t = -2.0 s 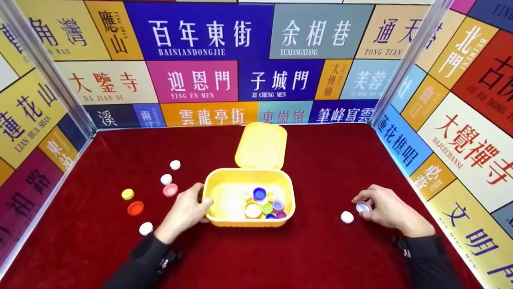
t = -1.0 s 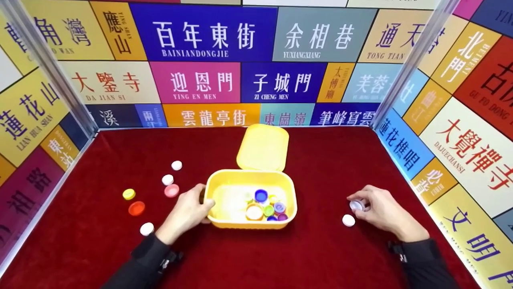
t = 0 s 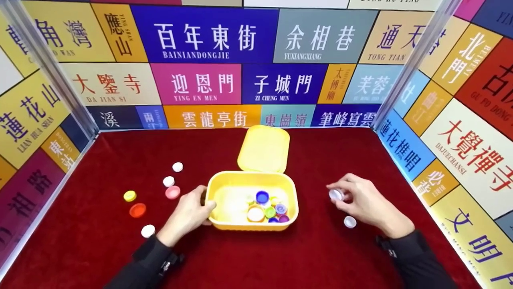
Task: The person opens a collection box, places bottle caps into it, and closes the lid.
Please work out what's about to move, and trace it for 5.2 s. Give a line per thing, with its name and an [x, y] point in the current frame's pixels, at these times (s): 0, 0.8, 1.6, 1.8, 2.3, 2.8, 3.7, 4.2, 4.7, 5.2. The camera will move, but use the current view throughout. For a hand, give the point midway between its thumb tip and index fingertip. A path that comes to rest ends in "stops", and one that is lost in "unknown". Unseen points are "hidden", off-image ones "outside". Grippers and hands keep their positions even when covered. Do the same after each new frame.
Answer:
white bottle cap: [336, 194] [281, 182] [260, 195] [254, 198] [241, 206] stops
white bottle cap: [350, 222] [350, 222] [350, 222] [350, 222] [350, 222] [350, 222] [350, 222] [353, 221] [344, 215] [324, 202]
right hand: [335, 191] [279, 181] [257, 205] [258, 202] [266, 194] [304, 182] [343, 211] [350, 217] [344, 211] [323, 199]

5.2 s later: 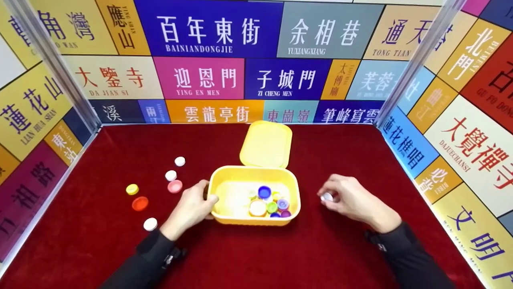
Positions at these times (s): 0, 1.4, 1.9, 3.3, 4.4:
white bottle cap: [326, 197] hidden [242, 212] stops
left hand: [221, 190] [222, 189] [222, 189] [221, 190] [204, 153]
right hand: [325, 195] [260, 201] [269, 184] [294, 183] [294, 186]

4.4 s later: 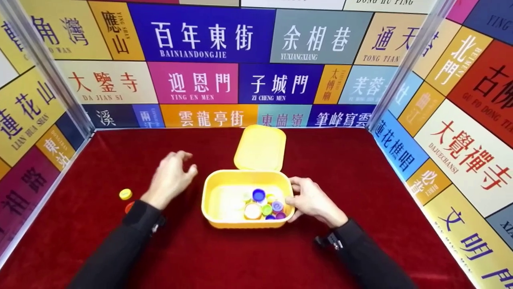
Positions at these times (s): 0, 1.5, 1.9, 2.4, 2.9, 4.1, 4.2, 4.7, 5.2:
white bottle cap: hidden [185, 166] [210, 176] [224, 198] [224, 202] stops
left hand: [198, 157] [196, 163] [220, 173] [232, 195] [234, 191] [185, 164] [182, 167] [178, 177] [182, 174]

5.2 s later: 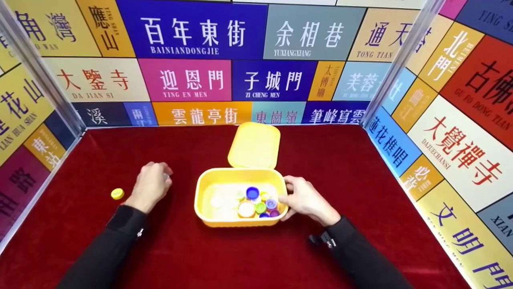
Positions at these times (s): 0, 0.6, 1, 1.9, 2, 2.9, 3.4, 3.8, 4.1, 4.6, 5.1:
white bottle cap: [166, 177] [208, 191] [217, 204] [213, 212] stops
pink bottle cap: [160, 191] [160, 191] [160, 191] [160, 191] [160, 191] [160, 191] [160, 191] [166, 187] [185, 179] [222, 199] [225, 204]
left hand: [175, 173] [219, 188] [226, 201] [229, 190] [228, 186] [179, 181] [171, 188] [178, 182] [198, 175] [233, 197] [237, 197]

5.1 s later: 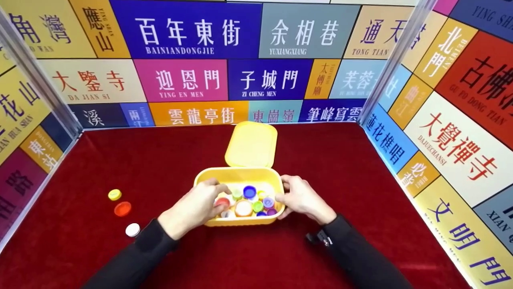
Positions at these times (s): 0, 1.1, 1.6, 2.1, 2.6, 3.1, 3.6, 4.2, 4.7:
yellow bottle cap: [115, 194] [115, 194] [114, 194] [114, 193] [113, 192] [139, 178] [198, 183] [213, 191] [223, 188]
left hand: [234, 196] [207, 172] [153, 170] [124, 186] [123, 189] [151, 174] [212, 180] [223, 190] [222, 188]

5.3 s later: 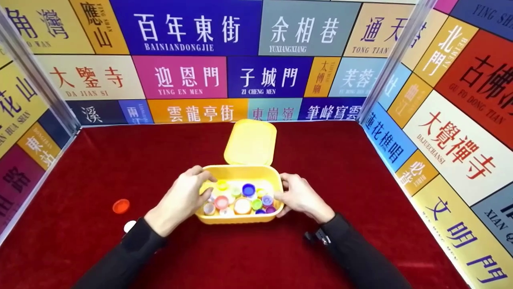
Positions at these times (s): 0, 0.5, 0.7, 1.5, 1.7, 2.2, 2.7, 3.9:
red bottle cap: [120, 206] [120, 206] [120, 206] [124, 203] [125, 202] [128, 198] [146, 187] [213, 189]
left hand: [217, 181] [194, 173] [182, 173] [135, 195] [133, 199] [136, 196] [159, 183] [224, 184]

